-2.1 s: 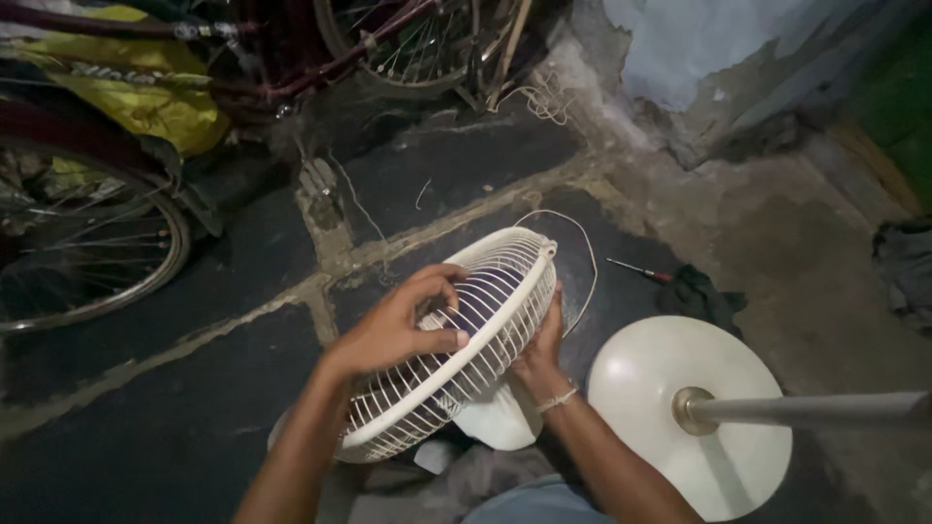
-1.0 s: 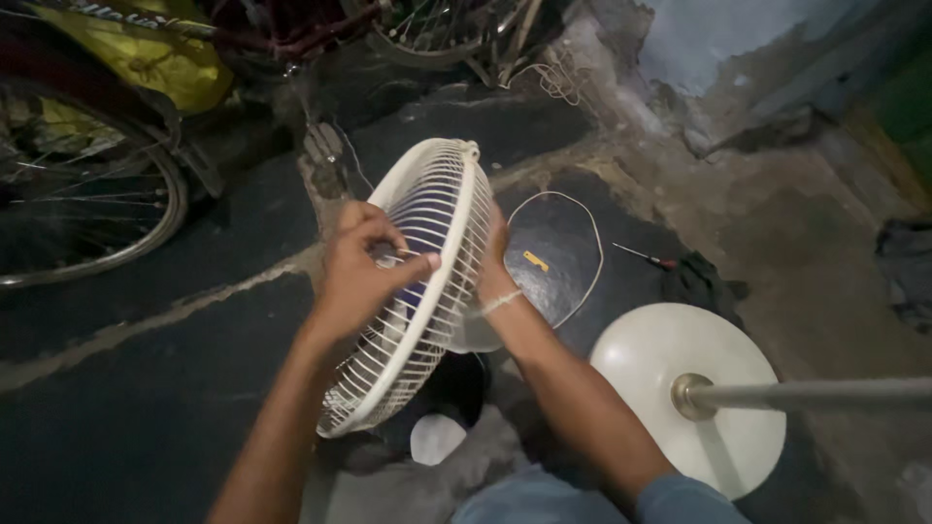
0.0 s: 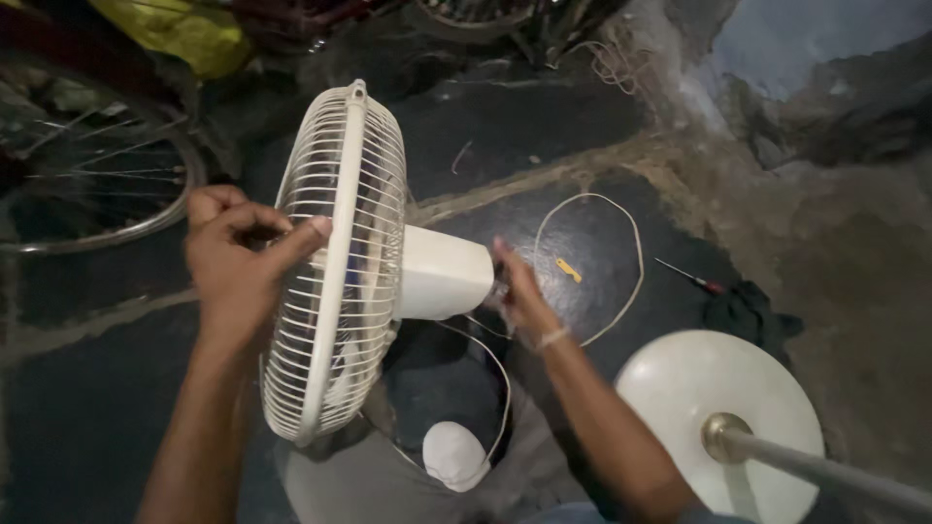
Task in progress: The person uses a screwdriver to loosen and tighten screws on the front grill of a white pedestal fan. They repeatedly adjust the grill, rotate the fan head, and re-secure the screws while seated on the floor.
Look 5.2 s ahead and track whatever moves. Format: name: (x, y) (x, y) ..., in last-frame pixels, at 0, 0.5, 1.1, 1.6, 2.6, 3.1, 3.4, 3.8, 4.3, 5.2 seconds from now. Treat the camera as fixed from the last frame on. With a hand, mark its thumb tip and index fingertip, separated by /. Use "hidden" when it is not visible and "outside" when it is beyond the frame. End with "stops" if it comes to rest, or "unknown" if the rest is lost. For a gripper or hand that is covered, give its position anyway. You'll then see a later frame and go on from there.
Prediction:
white fan head with wire grill: (357, 265) (349, 273) (356, 270) (387, 284) (496, 348) (533, 334) (487, 346) (495, 348) (463, 364) (452, 361)
green-handled screwdriver with red sleeve: hidden hidden hidden hidden hidden hidden hidden hidden (462, 163) (339, 382)
left hand: (325, 228)/(292, 238) (330, 250)/(292, 261) (322, 306)/(283, 326) (351, 356)/(329, 358) (535, 448)/(527, 420) (416, 513)/(424, 499) (305, 400)/(289, 353) (317, 392)/(310, 368) (313, 412)/(306, 390) (312, 414)/(305, 389)
right hand: (496, 233)/(481, 248) (483, 251)/(434, 246) (484, 117)/(450, 129) (455, 93)/(458, 102) (460, 168)/(463, 190) (484, 175)/(485, 198) (478, 181)/(482, 203) (464, 183)/(468, 212) (457, 164)/(460, 174) (365, 395)/(352, 366)

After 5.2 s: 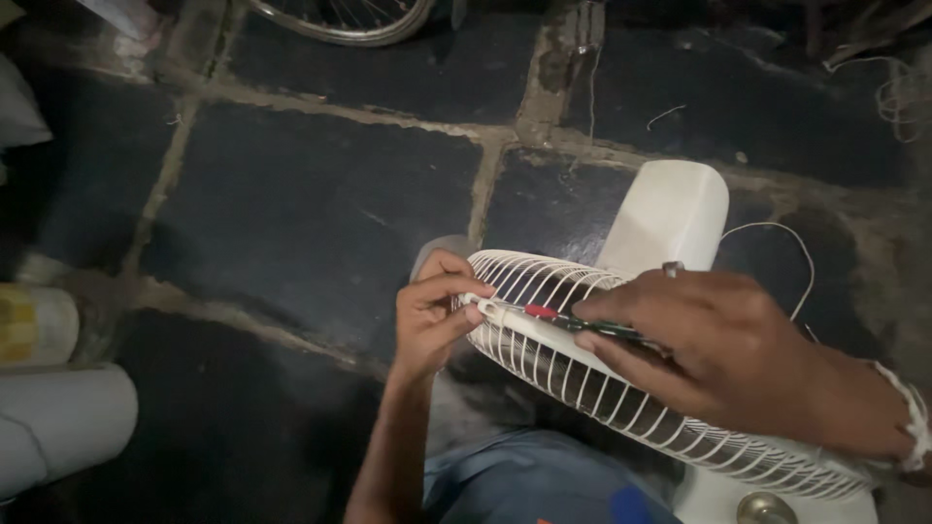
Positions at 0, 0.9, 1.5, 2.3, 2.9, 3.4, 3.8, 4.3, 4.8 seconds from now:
white fan head with wire grill: (641, 349) (631, 341) (634, 365) (628, 340) (624, 342) (625, 344) (619, 342) (611, 336) (612, 332)
green-handled screwdriver with red sleeve: (571, 322) (555, 332) (554, 315) (536, 331) (546, 323) (544, 323) (544, 320) (536, 328) (538, 316)
right hand: (594, 350)/(589, 315) (579, 361)/(577, 325) (571, 336)/(553, 299) (557, 366)/(556, 337) (567, 353)/(562, 315) (560, 354)/(559, 323) (563, 350)/(561, 323) (603, 372)/(551, 327) (549, 341)/(551, 313)

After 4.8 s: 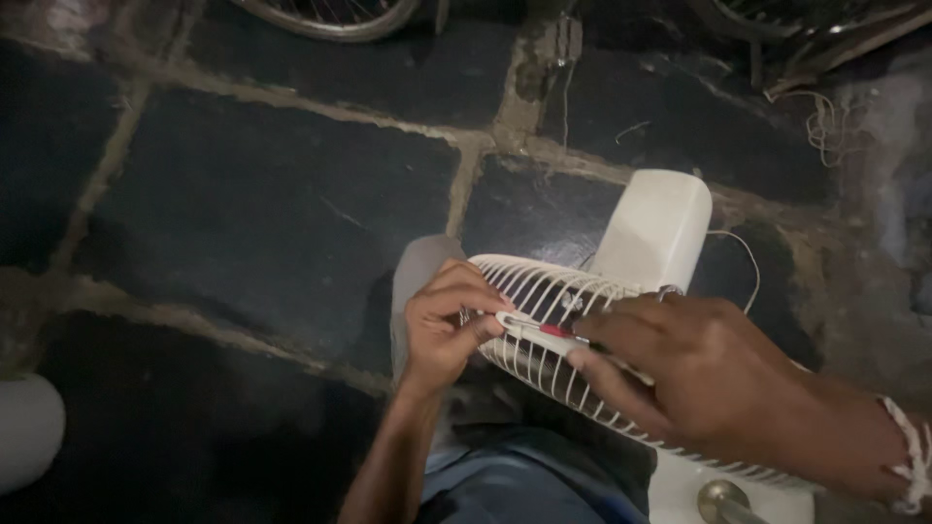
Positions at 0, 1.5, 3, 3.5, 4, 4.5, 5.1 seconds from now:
white fan head with wire grill: (626, 349) (604, 340) (614, 359) (622, 363) (638, 363) (646, 351) (652, 358)
green-handled screwdriver with red sleeve: (565, 335) (562, 325) (570, 324) (557, 330) (582, 324) (571, 334) (572, 330)
right hand: (580, 361)/(576, 331) (588, 357)/(581, 328) (603, 339)/(611, 336) (592, 351)/(579, 328) (590, 340)/(588, 319) (581, 368)/(580, 333) (591, 360)/(586, 332)

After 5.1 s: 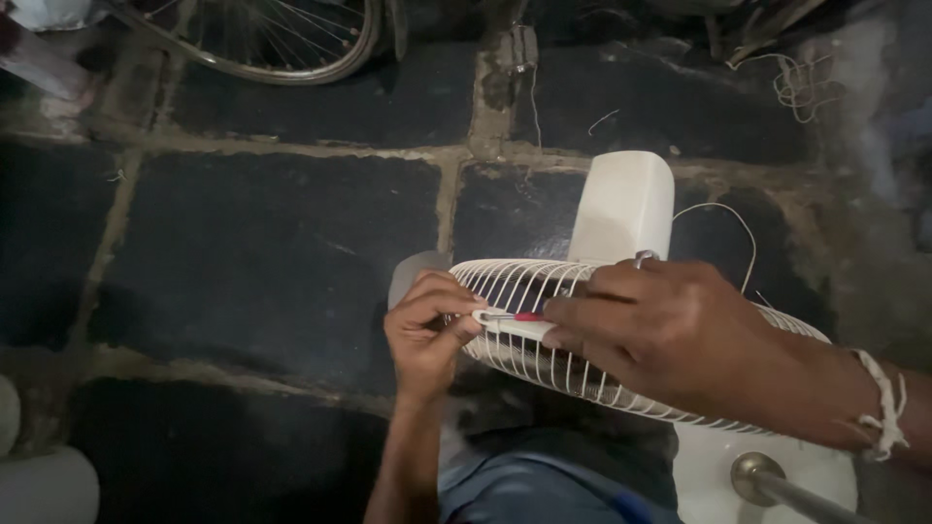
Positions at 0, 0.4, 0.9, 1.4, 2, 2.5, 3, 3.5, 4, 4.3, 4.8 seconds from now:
white fan head with wire grill: (629, 332) (633, 332) (639, 327) (640, 328) (638, 329) (640, 331) (644, 336) (642, 322) stops
green-handled screwdriver with red sleeve: (539, 317) (573, 327) (559, 330) (550, 329) (542, 327) (537, 330) (542, 319) (530, 328) (544, 310) (519, 321) (547, 304)
right hand: (561, 343)/(552, 317) (593, 358)/(584, 320) (580, 363)/(573, 321) (571, 366)/(564, 322) (568, 360)/(581, 331) (583, 377)/(558, 330) (562, 342)/(561, 309) (569, 337)/(564, 308) (580, 340)/(580, 306) (564, 343)/(554, 313) (544, 335)/(543, 292)

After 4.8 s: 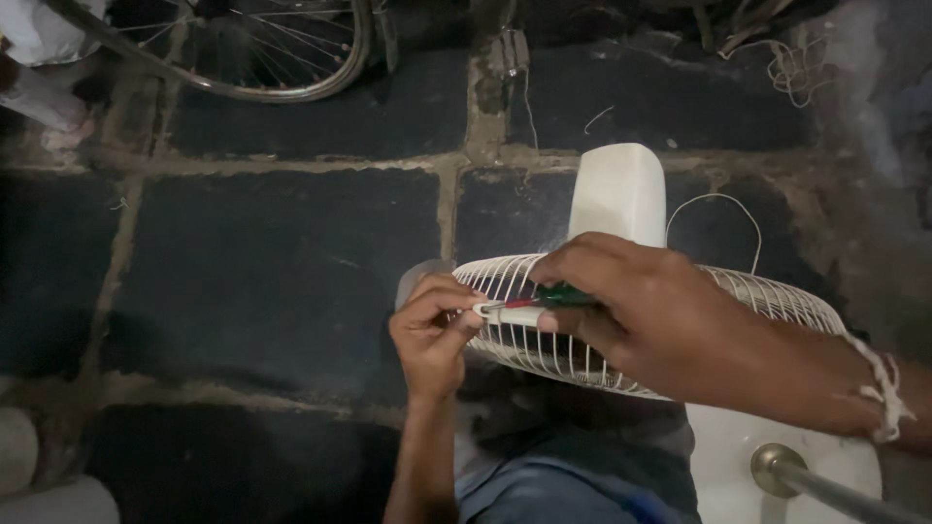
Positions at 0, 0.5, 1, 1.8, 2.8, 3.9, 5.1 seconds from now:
green-handled screwdriver with red sleeve: (539, 300) (531, 309) (524, 313) (534, 305) (548, 292) (527, 303) (540, 300)
right hand: (537, 331)/(534, 289) (542, 341)/(561, 314) (572, 340)/(548, 314) (593, 325)/(547, 300) (568, 303)/(587, 292) (561, 313)/(550, 303) (559, 325)/(563, 290)

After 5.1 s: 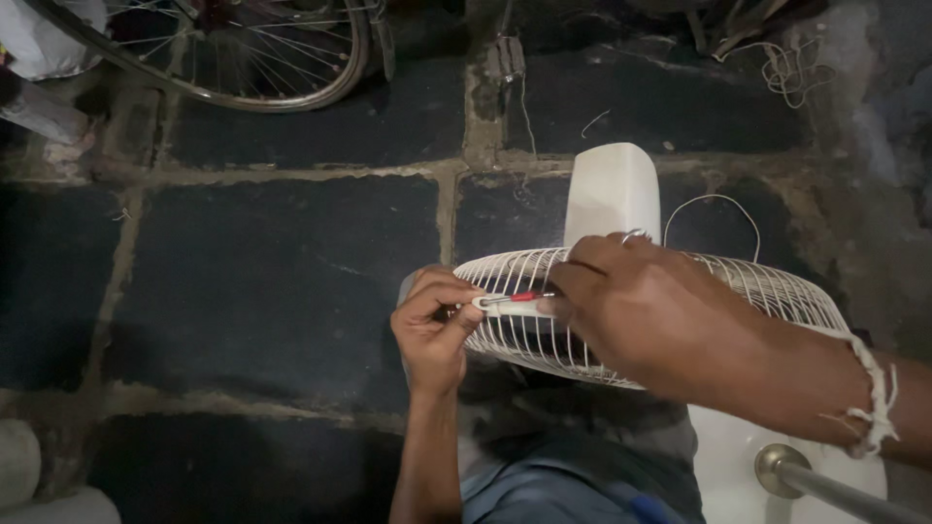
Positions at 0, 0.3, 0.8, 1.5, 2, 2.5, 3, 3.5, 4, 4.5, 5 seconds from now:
white fan head with wire grill: (635, 309) (637, 309) (634, 309) (635, 308) (634, 310) (636, 306) (642, 310) (640, 307) (640, 305) (655, 307) (636, 294)
green-handled screwdriver with red sleeve: (536, 295) (534, 294) (524, 301) (519, 300) (529, 289) (538, 274) (528, 293) (706, 155) (810, 231) (830, 219) (853, 205)
left hand: (489, 307)/(479, 296) (489, 307)/(479, 298) (490, 308)/(480, 298) (486, 307)/(478, 296) (485, 304)/(475, 292) (484, 298)/(476, 285) (484, 298)/(475, 287) (478, 308)/(470, 295) (481, 310)/(474, 295) (486, 308)/(479, 295) (470, 280)/(457, 275)
right hand: (555, 319)/(558, 285) (575, 313)/(562, 289) (551, 307)/(543, 292) (552, 299)/(545, 281) (573, 305)/(556, 272) (563, 293)/(558, 260) (569, 297)/(559, 279) (725, 192)/(732, 174) (826, 256)/(813, 248) (806, 273)/(802, 279) (848, 232)/(842, 225)

